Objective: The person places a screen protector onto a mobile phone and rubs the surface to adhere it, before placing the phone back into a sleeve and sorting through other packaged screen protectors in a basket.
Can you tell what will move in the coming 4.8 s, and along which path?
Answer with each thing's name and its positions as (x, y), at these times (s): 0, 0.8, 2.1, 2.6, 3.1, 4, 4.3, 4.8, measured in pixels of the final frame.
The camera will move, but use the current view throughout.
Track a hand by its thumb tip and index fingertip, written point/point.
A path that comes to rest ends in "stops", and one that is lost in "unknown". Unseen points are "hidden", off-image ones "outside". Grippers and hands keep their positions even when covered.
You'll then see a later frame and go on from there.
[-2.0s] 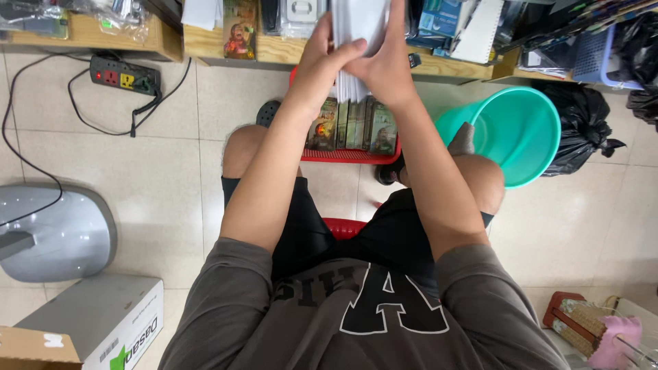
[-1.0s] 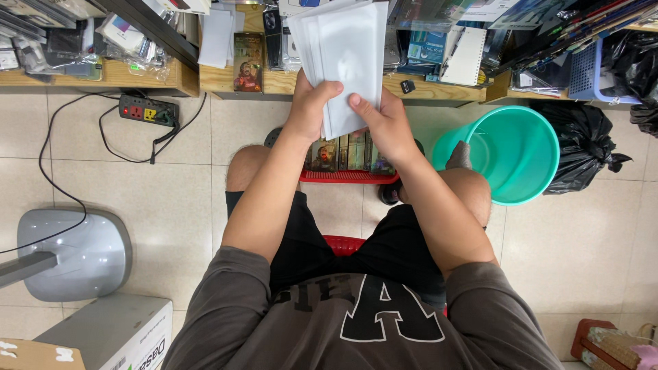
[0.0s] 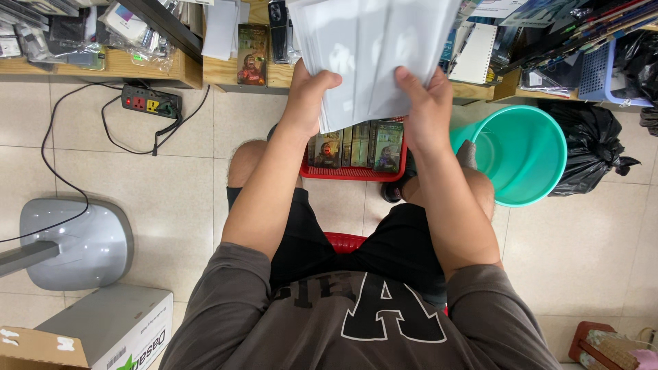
stack of white screen protector sleeves: (368, 57) (374, 52) (370, 55) (377, 51) (377, 47) (274, 172) (424, 74) (471, 38)
green holographic screen protector box: (328, 146) (328, 146) (328, 146) (328, 146) (328, 146) (328, 146) (328, 146) (327, 132)
left hand: (340, 78)/(339, 54) (348, 76)/(344, 52) (346, 67)/(345, 42) (337, 62)/(336, 40) (327, 50)/(325, 37) (303, 188)/(257, 159) (329, 75)/(308, 54) (338, 133)/(323, 108)
right hand: (399, 70)/(404, 58) (409, 68)/(419, 48) (395, 78)/(398, 57) (405, 73)/(412, 49) (406, 66)/(409, 44) (282, 185)/(279, 166) (431, 70)/(439, 54) (464, 35)/(472, 27)

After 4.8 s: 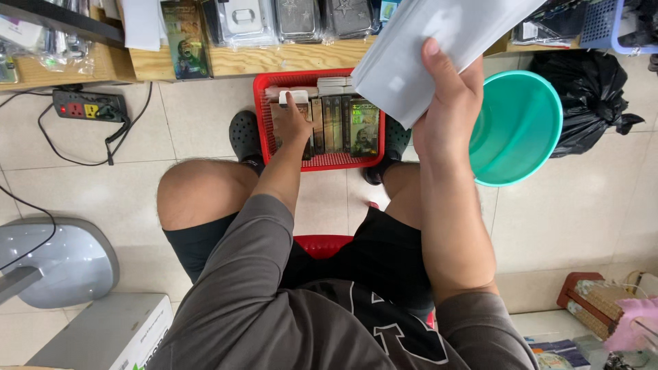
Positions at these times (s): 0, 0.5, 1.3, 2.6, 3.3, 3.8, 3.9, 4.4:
stack of white screen protector sleeves: (442, 43) (430, 51) (409, 58) (312, 109) (319, 107) (318, 91) (327, 85) (305, 98)
green holographic screen protector box: (297, 125) (313, 141) (318, 185) (272, 309) stops
left hand: (310, 124)/(289, 96) (304, 131)/(302, 117) (318, 154)/(302, 124) (298, 117)/(313, 98) (314, 131)/(298, 90) (290, 113)/(275, 79) (291, 112)/(277, 76) (302, 120)/(286, 78)
right hand: (431, 46)/(445, 22) (428, 61)/(432, 26) (416, 71)/(404, 42) (305, 118)/(334, 91) (330, 98)/(341, 95) (355, 94)/(361, 82) (370, 89)/(373, 73) (333, 110)/(340, 84)

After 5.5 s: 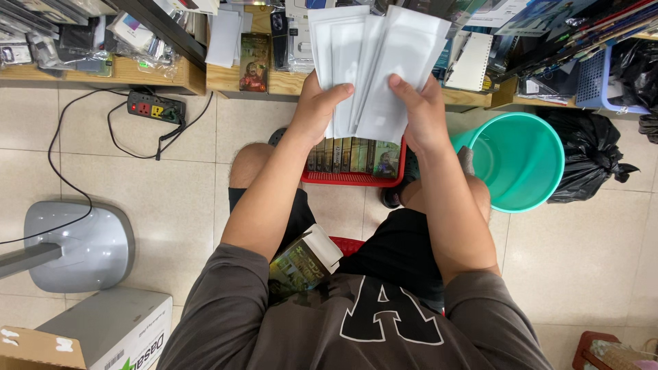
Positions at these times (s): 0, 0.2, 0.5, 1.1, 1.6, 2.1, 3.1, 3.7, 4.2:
stack of white screen protector sleeves: (372, 72) (369, 71) (377, 66) (370, 66) (378, 66) (347, 117) (346, 110) (369, 80) (360, 76)
green holographic screen protector box: (300, 266) (300, 266) (300, 266) (300, 266) (300, 266) (300, 266) (300, 266) (300, 266) (274, 294)
left hand: (353, 86)/(350, 61) (351, 85)/(337, 62) (332, 79)/(332, 63) (335, 73)/(332, 55) (337, 70)/(341, 54) (341, 99)/(355, 54) (357, 114)/(346, 73) (319, 113)/(305, 75) (272, 265)/(245, 219)
right hand: (393, 76)/(395, 60) (387, 76)/(394, 60) (406, 66)/(411, 56) (399, 72)/(400, 60) (400, 71)/(402, 56) (348, 116)/(339, 99) (381, 93)/(358, 106) (364, 109)/(353, 100) (356, 104)/(348, 92)

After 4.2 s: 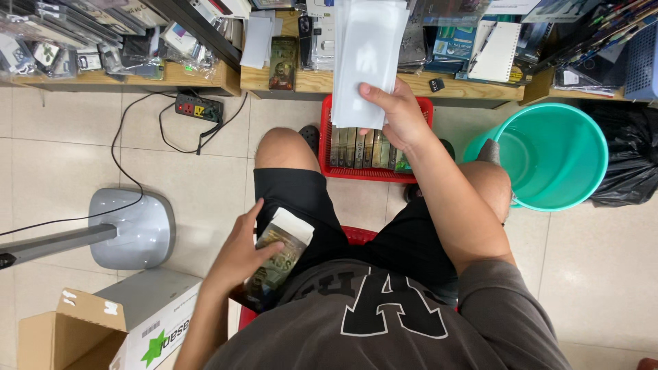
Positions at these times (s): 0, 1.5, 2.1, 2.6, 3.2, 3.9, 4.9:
stack of white screen protector sleeves: (367, 62) (409, 34) (407, 41) (400, 31) (415, 55) (389, 67) (373, 80)
green holographic screen protector box: (275, 257) (363, 114) (354, 113) (352, 105) (356, 114) (356, 104) (359, 84)
left hand: (282, 240)/(261, 198) (384, 108)/(365, 78) (375, 105)/(362, 73) (371, 95)/(353, 65) (373, 104)/(376, 57) (371, 97)/(364, 54) (367, 94)/(362, 62)
right hand: (361, 87)/(357, 78) (409, 63)/(408, 41) (405, 71)/(405, 55) (398, 63)/(400, 51) (409, 74)/(417, 53) (390, 85)/(402, 52) (363, 89)/(375, 77)

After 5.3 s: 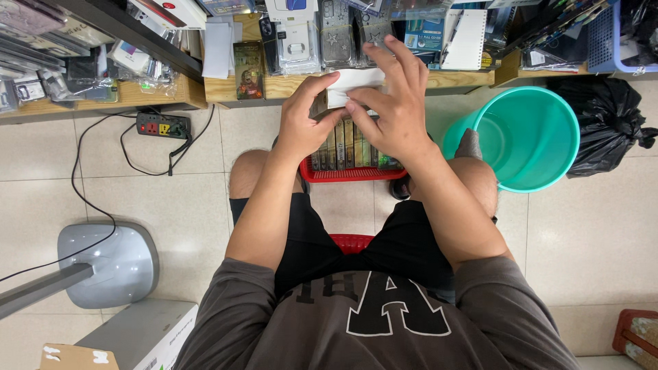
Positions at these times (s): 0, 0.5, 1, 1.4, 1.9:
stack of white screen protector sleeves: (347, 96) (345, 97) (341, 78) hidden hidden
green holographic screen protector box: (339, 109) (341, 110) (342, 112) (342, 127) (344, 131)
left hand: (347, 105)/(335, 75) (342, 109)/(340, 79) (338, 99)/(311, 67) (339, 98)/(327, 79) (339, 98)/(325, 70)
right hand: (347, 100)/(350, 99) (335, 114)/(347, 98) (362, 94)/(370, 63) (354, 91)/(348, 72) (364, 90)/(369, 71)

